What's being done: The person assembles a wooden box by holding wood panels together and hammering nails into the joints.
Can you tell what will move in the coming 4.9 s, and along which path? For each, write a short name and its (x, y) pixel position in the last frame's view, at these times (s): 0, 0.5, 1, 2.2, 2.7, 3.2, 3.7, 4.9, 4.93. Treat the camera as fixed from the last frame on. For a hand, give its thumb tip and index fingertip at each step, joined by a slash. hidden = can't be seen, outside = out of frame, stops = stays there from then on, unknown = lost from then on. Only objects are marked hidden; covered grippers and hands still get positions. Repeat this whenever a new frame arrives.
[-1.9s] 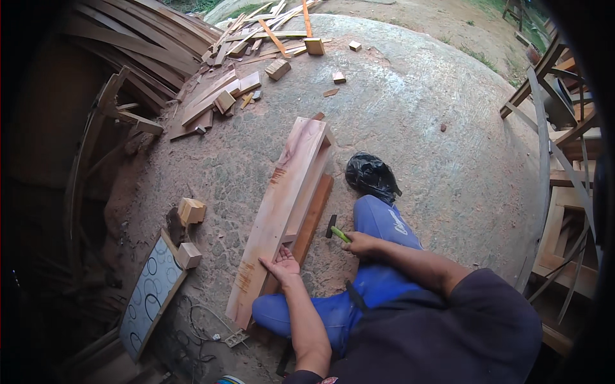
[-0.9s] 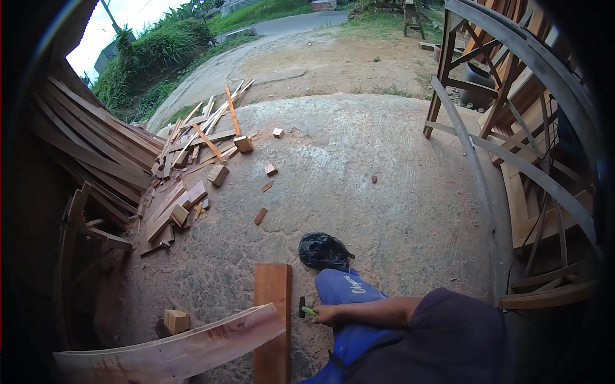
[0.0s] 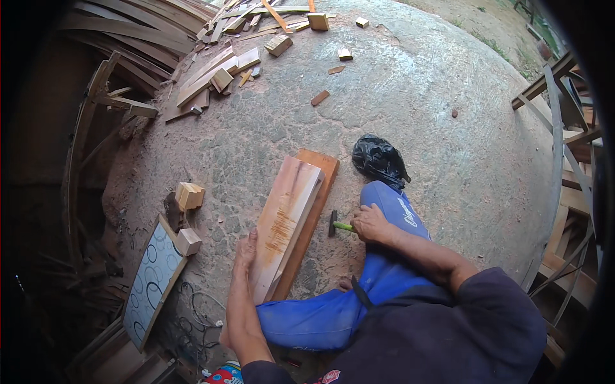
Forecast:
long wooden box frame: (281, 228) (282, 228) (267, 238) (270, 242) (271, 246) (270, 246) (268, 250) stops
hammer with green handle: (343, 226) (348, 228) (348, 228) (349, 217) (351, 183) (300, 156) (276, 151) (260, 143) (252, 129)
left hand: (253, 229)/(257, 240) (269, 213)/(257, 206) (289, 164)/(285, 166) (284, 156)/(286, 156) (288, 157)/(288, 161) (289, 159)/(289, 161) (289, 161)/(289, 162) (279, 181)/(280, 184) (280, 181)/(280, 185)
right hand: (354, 228)/(356, 223) (386, 167)/(382, 164) (392, 168)/(393, 168) (359, 227)/(360, 220) (366, 208)/(361, 189) (334, 176)/(317, 153) (319, 173)/(296, 150) (310, 166)/(284, 141) (308, 162)/(287, 133)

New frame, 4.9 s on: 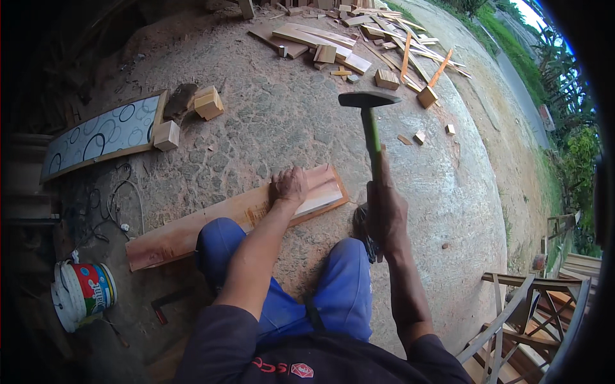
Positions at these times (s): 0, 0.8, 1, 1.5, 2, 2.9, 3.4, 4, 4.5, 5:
hammer with green handle: (372, 132) (357, 185) (365, 178) (333, 192) (326, 188) (331, 242) (333, 225) (364, 191) (317, 154) (317, 139)
left hand: (305, 172)/(301, 174) (309, 168)/(303, 172) (309, 168)/(304, 171) (299, 175)/(294, 176) (298, 175)/(295, 174) (304, 181)/(297, 179) (303, 179)/(297, 179) (309, 209)/(295, 178) (309, 220)/(296, 182) (310, 219)/(298, 182)
right hand: (372, 194)/(384, 162) (356, 213)/(362, 189) (351, 201)/(355, 187) (316, 205)/(313, 201) (312, 208)/(314, 197) (347, 237)/(356, 225) (347, 227)/(358, 218) (366, 206)/(370, 207) (329, 155)/(323, 153) (327, 145)/(324, 145)

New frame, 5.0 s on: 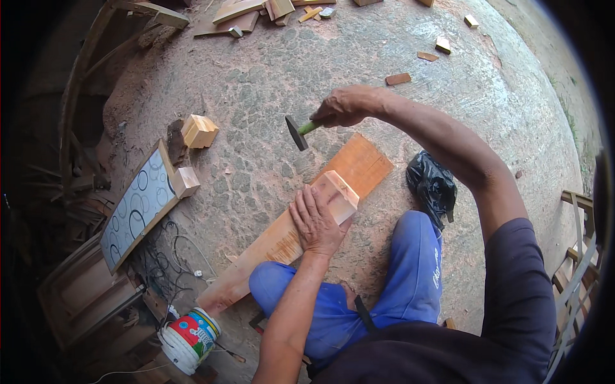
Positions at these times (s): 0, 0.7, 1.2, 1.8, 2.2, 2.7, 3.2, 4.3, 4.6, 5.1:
long wooden box frame: (277, 243) (272, 248) (272, 243) (273, 245) (271, 246) (271, 243) (267, 245) (271, 237) (279, 231) (288, 229)
hammer with green handle: (308, 128) (355, 167) (356, 178) (398, 234) (364, 187) (378, 217) (351, 185) (373, 186) (371, 186) (364, 195)
left hand: (349, 215)/(314, 187) (320, 188)/(313, 179) (321, 182)/(317, 176) (324, 180)/(320, 177) (323, 182)/(319, 176) (319, 178)/(316, 175) (324, 175)/(314, 173) (329, 196)/(312, 194) (335, 196)/(322, 202) (330, 149)/(327, 150)
right hand: (325, 128)/(322, 127) (351, 201)/(350, 182) (351, 213)/(352, 189) (407, 236)/(412, 215) (376, 194)/(387, 177) (388, 222)/(398, 208) (342, 205)/(345, 191) (368, 198)/(366, 205) (361, 197)/(360, 204) (374, 216)/(371, 194)

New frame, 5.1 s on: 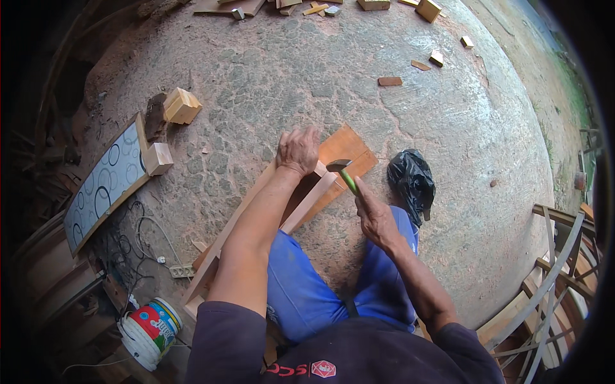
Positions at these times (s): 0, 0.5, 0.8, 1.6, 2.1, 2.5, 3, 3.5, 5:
long wooden box frame: (264, 211) (263, 210) (257, 218) (290, 202) (304, 206) (296, 195) (301, 190) (286, 192) (270, 197)
hammer with green handle: (349, 180) (345, 172) (350, 161) (388, 153) (392, 162) (384, 144) (379, 135) (380, 131) (369, 143)
left hand: (318, 133)/(313, 134) (317, 136)/(314, 130) (317, 139)/(309, 126) (360, 188)/(349, 178) (363, 143)/(350, 130) (325, 141)/(319, 127) (320, 141)/(312, 126) (327, 218)/(321, 192) (326, 136)/(319, 134)
right hand: (358, 202)/(356, 180) (359, 201)/(351, 173) (342, 192)/(339, 170) (378, 170)/(379, 159) (386, 175)/(384, 168) (377, 161)/(374, 151) (374, 149)/(370, 143) (376, 144)/(373, 139) (361, 159)/(372, 139)

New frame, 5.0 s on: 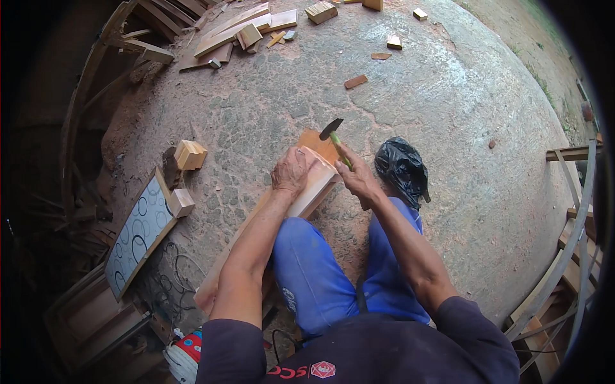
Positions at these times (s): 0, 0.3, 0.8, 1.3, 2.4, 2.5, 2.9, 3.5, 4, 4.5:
long wooden box frame: (269, 216) (274, 216) (272, 218) (273, 214) (264, 224) (264, 223) (259, 224) (262, 232) (258, 234) (260, 239)
hammer with green handle: (339, 146) (359, 201) (337, 208) (348, 192) (368, 192) (359, 173) (331, 140) (319, 141) (293, 118) (293, 136)
left hand: (301, 152)/(298, 152) (301, 151)/(296, 152) (305, 154)/(296, 154) (304, 156)/(294, 155) (302, 154)/(297, 154) (302, 153)/(297, 154) (304, 155)/(295, 155) (304, 162)/(290, 155) (302, 182)/(288, 175) (304, 183)/(291, 176)
right hand: (336, 162)/(342, 141) (352, 209)/(349, 209) (327, 214)/(328, 220) (338, 202)/(340, 210) (372, 170)/(372, 162) (373, 164)/(373, 156) (328, 158)/(339, 160) (325, 157)/(337, 158) (305, 116)/(303, 116) (298, 121)/(290, 131)

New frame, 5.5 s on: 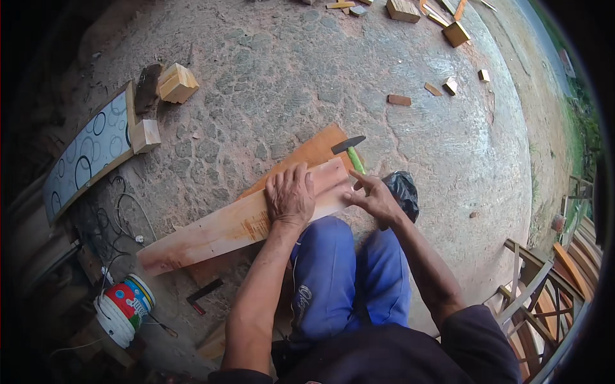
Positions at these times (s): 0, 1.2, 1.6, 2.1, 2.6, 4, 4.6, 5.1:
long wooden box frame: (245, 221) (264, 205) (265, 204) (262, 200) (254, 203) (248, 208) (246, 216) (243, 216)
hammer with green handle: (356, 161) (365, 166) (373, 235) (368, 201) (375, 155) (349, 154) (349, 155) (373, 174)
left hand: (310, 176)/(304, 165) (326, 150)/(318, 151) (327, 147)/(318, 150) (326, 147)/(318, 150) (326, 147)/(317, 149) (327, 145)/(319, 148) (323, 155)/(315, 156) (323, 157)/(309, 151)
right hand: (347, 190)/(352, 167) (367, 189)/(374, 171) (378, 226)/(385, 211) (379, 204)/(387, 198) (377, 173)/(376, 154) (336, 170)/(332, 162) (339, 171)/(333, 166) (380, 202)/(384, 171)

